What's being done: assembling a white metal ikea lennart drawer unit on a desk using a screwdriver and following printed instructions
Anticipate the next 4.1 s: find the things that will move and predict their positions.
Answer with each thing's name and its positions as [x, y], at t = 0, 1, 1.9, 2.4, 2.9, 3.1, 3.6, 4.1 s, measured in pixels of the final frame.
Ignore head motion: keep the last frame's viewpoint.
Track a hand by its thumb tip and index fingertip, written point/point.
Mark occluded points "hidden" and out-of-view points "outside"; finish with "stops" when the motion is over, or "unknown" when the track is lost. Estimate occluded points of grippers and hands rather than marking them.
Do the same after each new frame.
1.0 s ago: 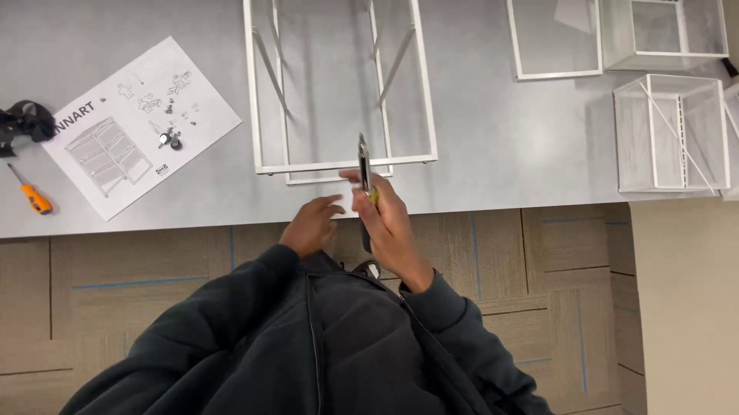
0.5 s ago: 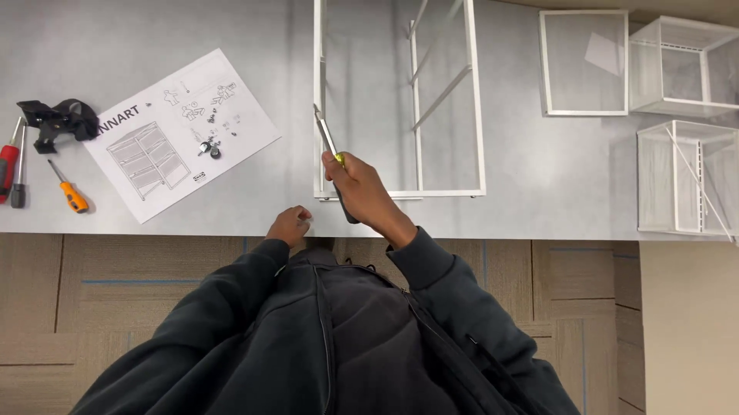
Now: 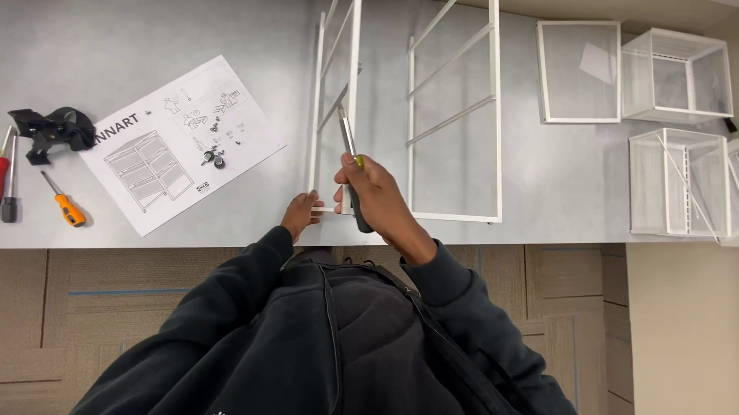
white metal drawer unit frame: [406, 104] [425, 112] [419, 121] [409, 112] [405, 111] [401, 111] [390, 121] [397, 112]
yellow and black screwdriver: [354, 165] [524, 195] [519, 219] [510, 211] [500, 216] [497, 223] [472, 230] [454, 239]
left hand: [316, 190]/[319, 198] [297, 146]/[316, 149] [312, 151]/[327, 154] [316, 158]/[328, 161] [326, 156]/[338, 161] [355, 162]/[360, 162] [433, 231]/[435, 189] [465, 231]/[466, 196]
right hand: [347, 153]/[338, 181] [501, 188]/[493, 198] [501, 209]/[497, 218] [489, 203]/[492, 213] [478, 209]/[485, 218] [477, 216]/[482, 224] [462, 224]/[460, 231] [445, 233]/[442, 233]

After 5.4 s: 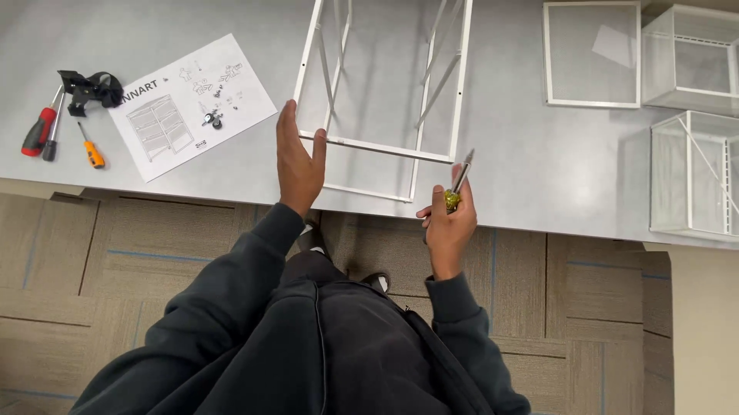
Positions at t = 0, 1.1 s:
white metal drawer unit frame: [383, 78] [404, 73]
yellow and black screwdriver: [453, 197] [449, 217]
left hand: [319, 131]/[293, 103] [329, 166]/[325, 150]
right hand: [441, 188]/[460, 169] [450, 204]/[452, 194]

